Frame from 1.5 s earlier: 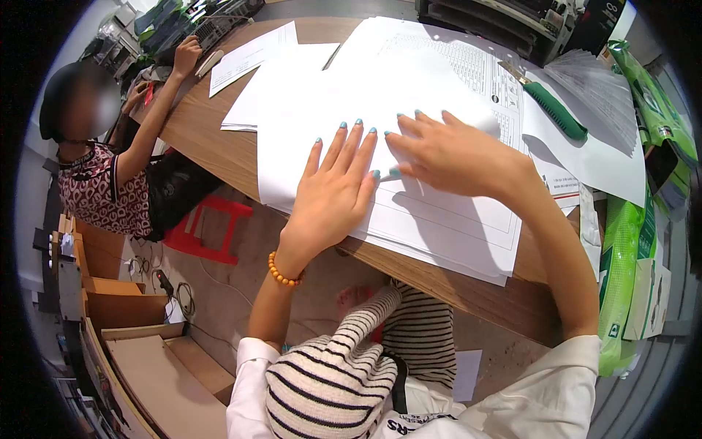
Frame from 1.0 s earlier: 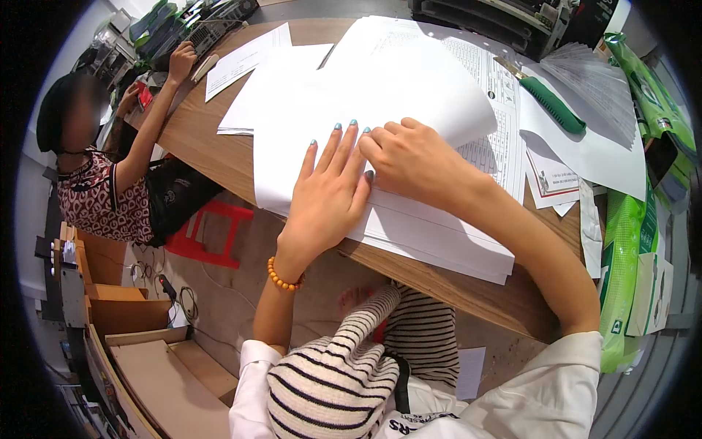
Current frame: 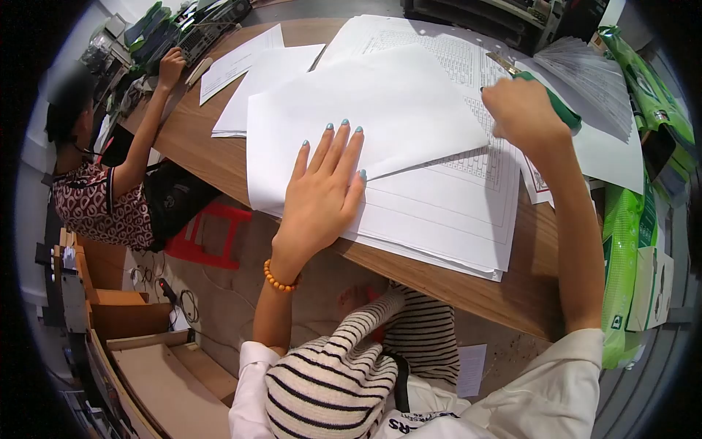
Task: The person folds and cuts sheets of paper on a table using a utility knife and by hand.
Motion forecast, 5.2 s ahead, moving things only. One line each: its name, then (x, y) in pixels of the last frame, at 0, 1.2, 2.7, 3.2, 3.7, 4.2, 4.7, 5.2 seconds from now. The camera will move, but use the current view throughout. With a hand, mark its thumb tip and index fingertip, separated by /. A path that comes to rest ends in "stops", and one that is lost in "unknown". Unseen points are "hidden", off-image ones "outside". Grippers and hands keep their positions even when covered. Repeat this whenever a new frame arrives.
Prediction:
folded blank white paper: hidden (352, 122) (356, 131) (311, 114) (281, 142) (272, 159) stops
green utility knife: (552, 99) (552, 99) (552, 99) (552, 99) (542, 91) (538, 87) (450, 120) (433, 118)
right hand: (495, 123)/(502, 115) (384, 158)/(394, 151) (344, 184)/(333, 167) (420, 107)/(400, 88) (499, 67)/(506, 49) (522, 80)/(529, 69) (464, 130)/(447, 110) (441, 130)/(435, 109)

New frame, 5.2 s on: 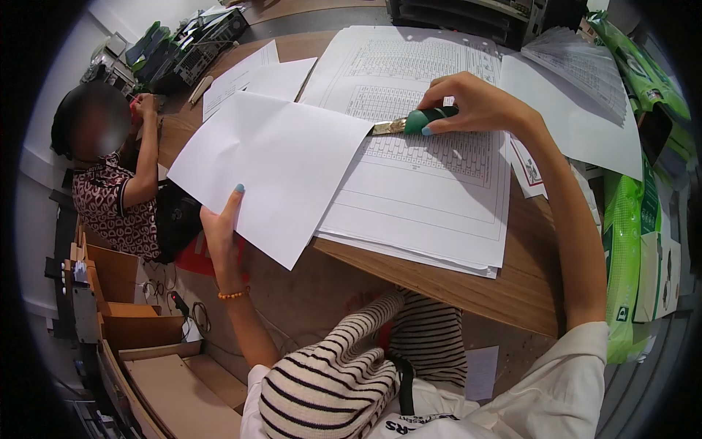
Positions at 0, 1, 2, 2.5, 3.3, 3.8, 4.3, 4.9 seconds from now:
folded blank white paper: (272, 170) (269, 170) (282, 174) (283, 175) (290, 172) (295, 174) (299, 176) (308, 179)
green utility knife: (419, 121) (425, 116) (433, 123) (413, 118) (411, 120) (424, 120) (410, 121) (401, 116)
left hand: (239, 188)/(231, 179) (240, 189)/(231, 181) (381, 182)/(370, 135) (381, 189)/(365, 135) (381, 203)/(374, 145) unknown
right hand: (428, 132)/(421, 112) (438, 123)/(424, 108) (451, 130)/(436, 110) (422, 129)/(410, 111) (421, 130)/(410, 114) (441, 130)/(423, 114) (422, 127)/(408, 112) (408, 126)/(395, 111)

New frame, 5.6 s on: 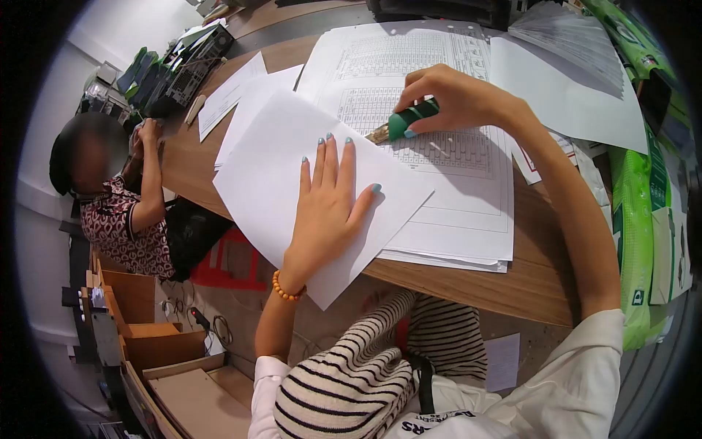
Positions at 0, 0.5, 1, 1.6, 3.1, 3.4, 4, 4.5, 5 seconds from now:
green utility knife: (403, 123) (395, 113) (385, 109) (380, 109) (377, 103) (367, 107) (362, 100) (341, 86) (369, 64)
right hand: (419, 128)/(403, 116) (411, 119)/(395, 105) (380, 120)/(372, 101) (380, 115)/(370, 99) (371, 115)/(371, 99) (363, 117)/(362, 99) (354, 112)/(351, 95) (327, 96)/(326, 81) (333, 67)/(340, 55)

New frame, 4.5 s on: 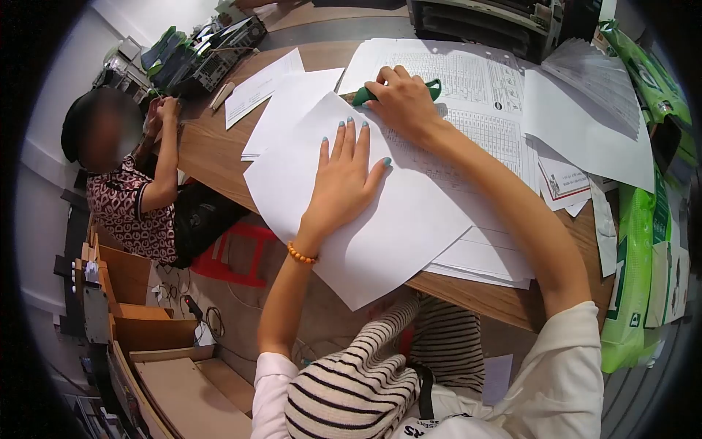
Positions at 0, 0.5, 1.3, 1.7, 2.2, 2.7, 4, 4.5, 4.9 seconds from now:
folded blank white paper: (353, 203) (355, 198) (332, 116) (299, 121) (421, 202) (419, 192) (396, 183) (393, 165) (392, 155)
green utility knife: (375, 94) (405, 76) (416, 80) stops
left hand: (383, 165)/(361, 128) (371, 156)/(344, 118) (258, 138)/(201, 132) (244, 171)/(179, 162) (366, 246)/(359, 223) (336, 219)/(332, 179) (361, 157)/(348, 159) (338, 149)/(337, 150) (335, 153)/(332, 147)
right hand: (371, 104)/(371, 89) (381, 76)/(389, 66) (370, 61)/(369, 48) (450, 82)/(420, 71) (473, 136)/(449, 132) (457, 130)/(464, 125) (430, 121)/(454, 119) (422, 105)/(431, 100) (418, 75)/(411, 64)

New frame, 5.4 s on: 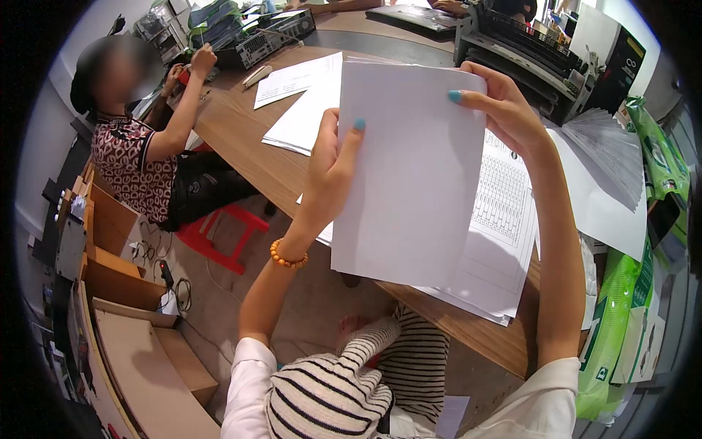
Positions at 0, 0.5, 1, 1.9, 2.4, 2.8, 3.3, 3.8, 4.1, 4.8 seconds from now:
folded blank white paper: (408, 173) (407, 170) (406, 176) (398, 152) (402, 158) (384, 147) (362, 137) (357, 133) (351, 126) (343, 122)
left hand: (360, 121)/(365, 124) (355, 120)/(363, 120) (350, 129)/(364, 120) (327, 125)/(335, 112) (325, 129)/(335, 118) (306, 125)/(315, 118) (282, 139)/(266, 114) (274, 125)/(257, 115) (269, 127)/(260, 122) (277, 118)/(284, 113)
right hand: (452, 99)/(453, 94) (450, 94)/(452, 90) (444, 94)/(449, 87) (451, 63)/(438, 74) (462, 43)/(435, 67) (440, 71)/(425, 79) (424, 92)/(416, 96) (413, 111)/(409, 108) (410, 119)/(407, 122) (409, 132)/(403, 134)

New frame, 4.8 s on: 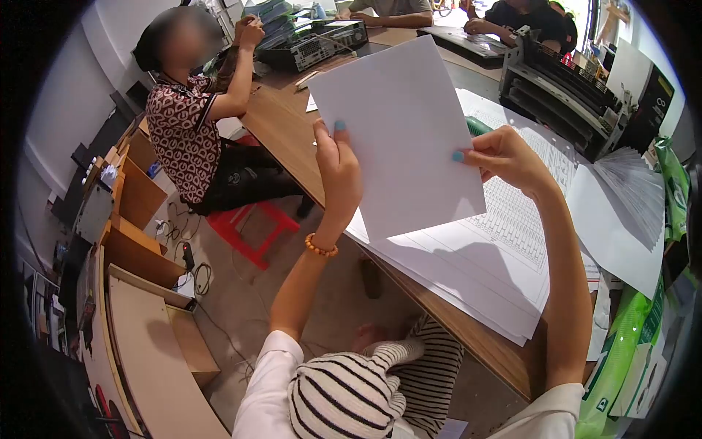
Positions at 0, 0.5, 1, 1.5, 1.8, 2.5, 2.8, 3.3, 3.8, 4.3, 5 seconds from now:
folded blank white paper: (400, 137) (378, 130) (383, 118) (387, 126) (393, 138) (306, 121) (299, 124) (281, 125) (288, 127) (377, 116) (331, 157)
green utility knife: (478, 127) (478, 127) (478, 127) (478, 127) (478, 127) (492, 132) (477, 96) (421, 111) (434, 100) (499, 149) (475, 153)
left hand: (341, 123)/(346, 120) (320, 120)/(327, 121) (327, 122)/(335, 122) (356, 141)/(351, 127) (357, 146)/(354, 134) (286, 145)/(292, 142) (292, 147)/(297, 155) (275, 151)/(280, 158) (276, 151)/(280, 146) (324, 153)/(321, 139) (308, 188)/(314, 186)
right hand: (458, 154)/(452, 156) (454, 169)/(447, 171) (461, 159)/(463, 177) (458, 169)/(458, 181) (469, 158)/(465, 173) (499, 143)/(510, 138) (507, 113)/(501, 115) (459, 140)/(466, 109) (473, 127)/(471, 95) (510, 154)/(509, 139) (427, 184)/(415, 173)

